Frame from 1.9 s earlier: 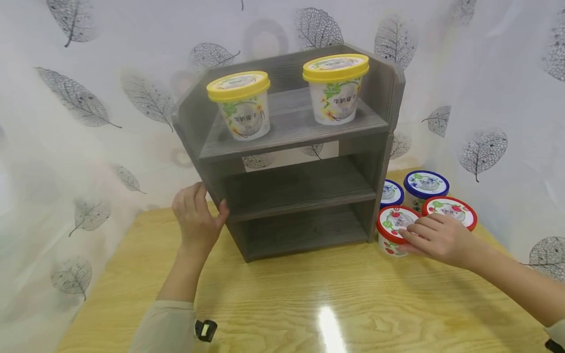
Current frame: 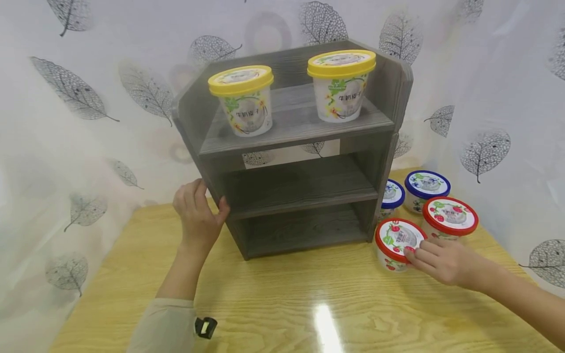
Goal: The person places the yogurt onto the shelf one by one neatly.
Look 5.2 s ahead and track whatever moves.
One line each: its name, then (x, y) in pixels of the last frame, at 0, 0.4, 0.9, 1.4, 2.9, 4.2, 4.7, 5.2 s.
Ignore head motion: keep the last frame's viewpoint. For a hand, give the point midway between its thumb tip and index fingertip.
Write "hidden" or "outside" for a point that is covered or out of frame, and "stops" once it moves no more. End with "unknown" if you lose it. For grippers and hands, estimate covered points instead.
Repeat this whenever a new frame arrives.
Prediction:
red-lidded yogurt cup: (398, 245) (392, 252) (384, 258) (377, 261) (360, 252) (341, 207) (324, 193) (316, 188)
right hand: (413, 261) (406, 271) (399, 278) (392, 283) (379, 271) (358, 226) (337, 206) (325, 194)

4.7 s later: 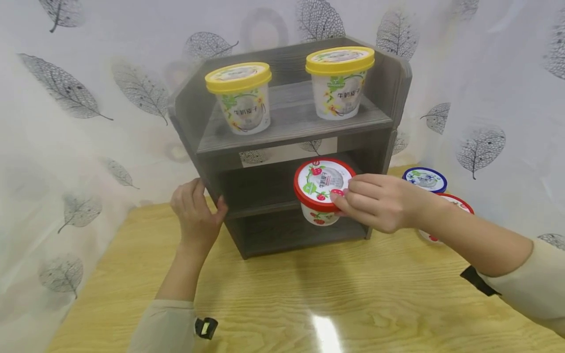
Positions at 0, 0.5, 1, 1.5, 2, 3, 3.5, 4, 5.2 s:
red-lidded yogurt cup: (324, 191) (316, 186) (307, 184) (286, 186) (275, 185) (267, 179) (262, 176) stops
right hand: (337, 204) (324, 192) (315, 185) (291, 187) (278, 187) (265, 183) (258, 178) (256, 179) (272, 231)

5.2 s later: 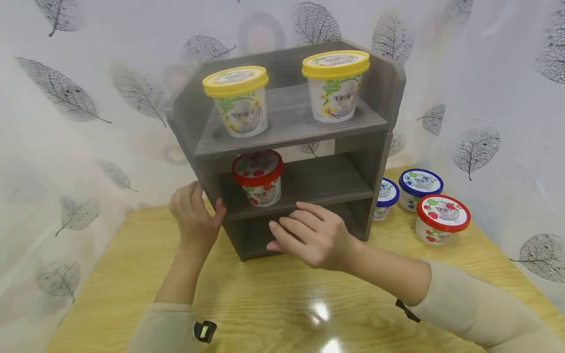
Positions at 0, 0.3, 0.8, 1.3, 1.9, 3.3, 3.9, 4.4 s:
right hand: (269, 233) (279, 239) (298, 239) (319, 235) (342, 236) (413, 228) (429, 230) (441, 227)

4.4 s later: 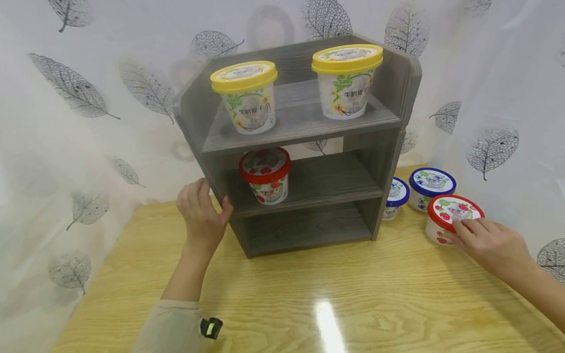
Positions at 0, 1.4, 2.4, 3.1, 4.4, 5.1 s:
red-lidded yogurt cup: (453, 220) (455, 221) (448, 223) (447, 225) (421, 228) (412, 233)
right hand: (454, 229) (457, 234) (453, 237) (451, 239) (425, 240) (415, 246)

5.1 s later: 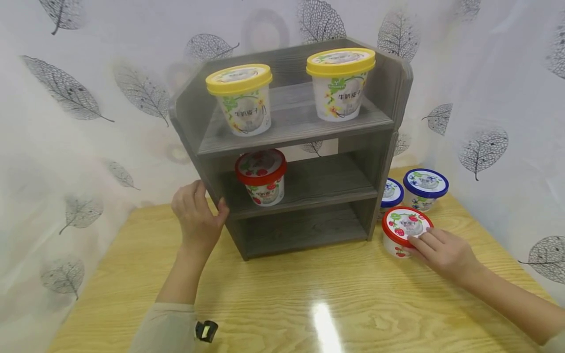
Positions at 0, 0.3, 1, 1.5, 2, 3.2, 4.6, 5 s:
red-lidded yogurt cup: (406, 232) (405, 235) (397, 244) (395, 244) (388, 235) (370, 204) (349, 177) (344, 175)
right hand: (409, 246) (409, 249) (405, 260) (403, 263) (397, 257) (384, 227) (350, 182) (344, 180)

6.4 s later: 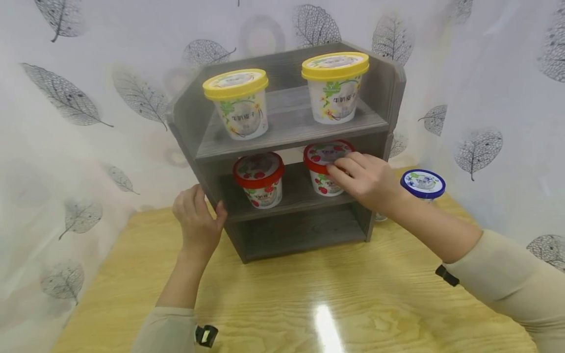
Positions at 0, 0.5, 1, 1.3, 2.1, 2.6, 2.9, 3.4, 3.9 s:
right hand: (331, 169) (328, 174) (343, 184) (352, 189) (378, 207) (384, 211) (387, 207) (385, 203) (382, 204)

